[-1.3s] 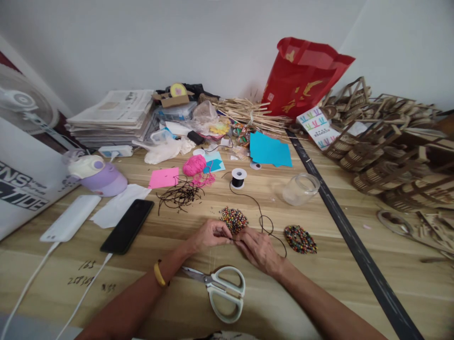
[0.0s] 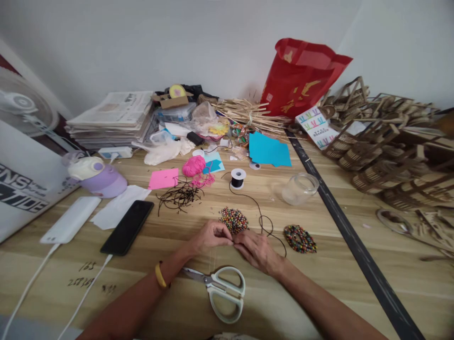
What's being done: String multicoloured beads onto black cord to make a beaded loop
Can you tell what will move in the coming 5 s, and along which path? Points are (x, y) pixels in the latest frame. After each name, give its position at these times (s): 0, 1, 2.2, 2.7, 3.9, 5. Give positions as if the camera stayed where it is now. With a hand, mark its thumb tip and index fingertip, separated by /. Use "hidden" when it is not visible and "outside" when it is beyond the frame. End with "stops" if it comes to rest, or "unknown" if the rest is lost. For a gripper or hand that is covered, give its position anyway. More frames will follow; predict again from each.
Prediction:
left hand: (234, 246)/(230, 243) (234, 245)/(230, 244) (234, 245)/(232, 247) (233, 246)/(231, 248) (226, 228)/(227, 232) (226, 232)/(226, 235)
right hand: (237, 247)/(234, 246) (236, 248)/(233, 247) (237, 249)/(235, 248) (235, 252)/(238, 251) (243, 235)/(241, 234) (243, 236)/(239, 237)

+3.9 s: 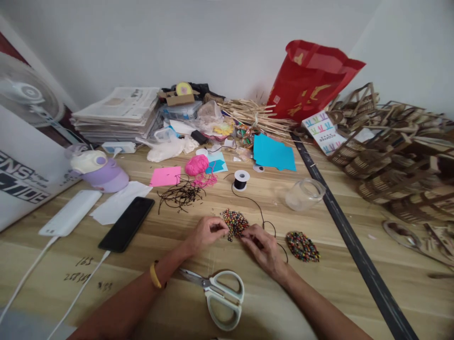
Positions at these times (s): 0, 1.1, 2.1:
left hand: (227, 231)/(227, 234) (226, 235)/(226, 238) (217, 255)/(228, 248)

